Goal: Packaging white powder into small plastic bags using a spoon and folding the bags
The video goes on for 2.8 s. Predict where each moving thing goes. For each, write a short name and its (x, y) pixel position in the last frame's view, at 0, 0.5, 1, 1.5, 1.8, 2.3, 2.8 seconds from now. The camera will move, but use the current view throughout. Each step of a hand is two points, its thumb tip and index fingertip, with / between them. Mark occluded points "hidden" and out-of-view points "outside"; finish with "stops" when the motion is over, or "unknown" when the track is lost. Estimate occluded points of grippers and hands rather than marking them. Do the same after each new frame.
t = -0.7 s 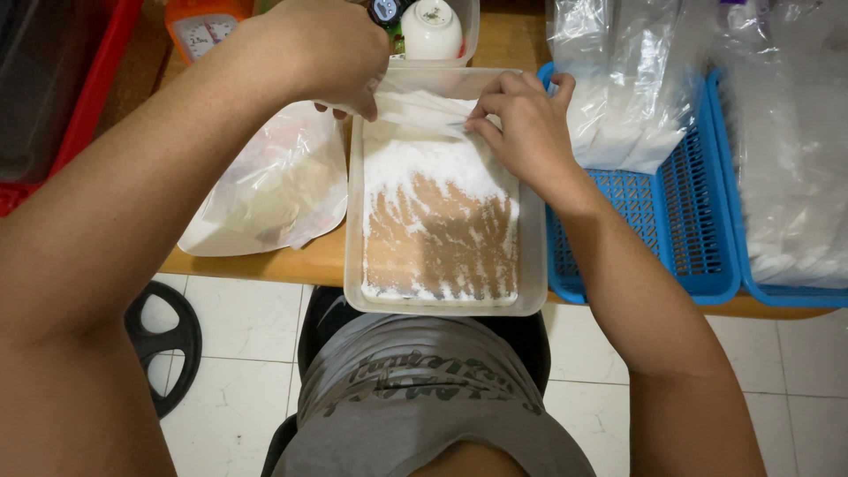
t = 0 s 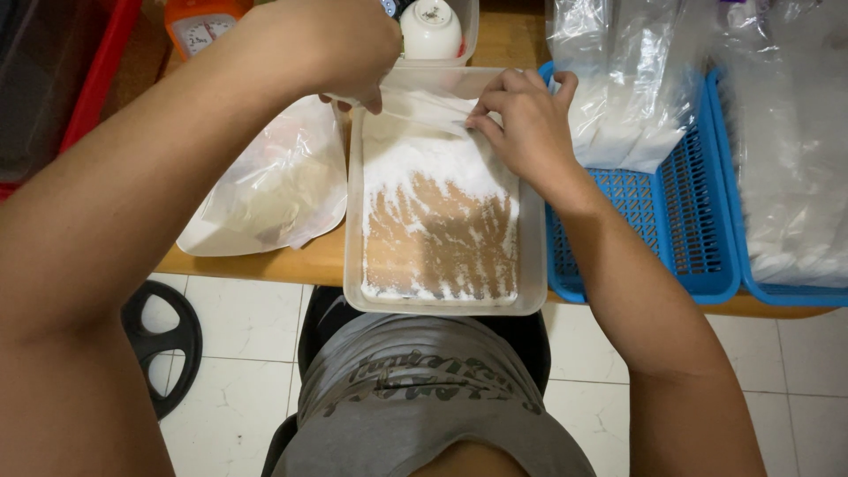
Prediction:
small clear plastic bag of white powder: (404, 103) (405, 92) (388, 80) (435, 115) (447, 106) (440, 103) (434, 107)
metal spoon: (464, 127) (464, 127) (481, 127) (521, 141) (538, 146) (541, 149) (525, 142)
left hand: (366, 111)/(331, 106) (375, 111)/(341, 100) (351, 111)/(303, 99) (458, 90)/(465, 71) (459, 115)/(461, 50) (461, 136)/(458, 119) (441, 98)/(449, 102)
right hand: (465, 120)/(479, 121) (468, 116)/(478, 120) (481, 103)/(491, 79) (421, 191)/(424, 151) (432, 151)/(433, 174) (428, 154)/(432, 180) (422, 172)/(437, 183)

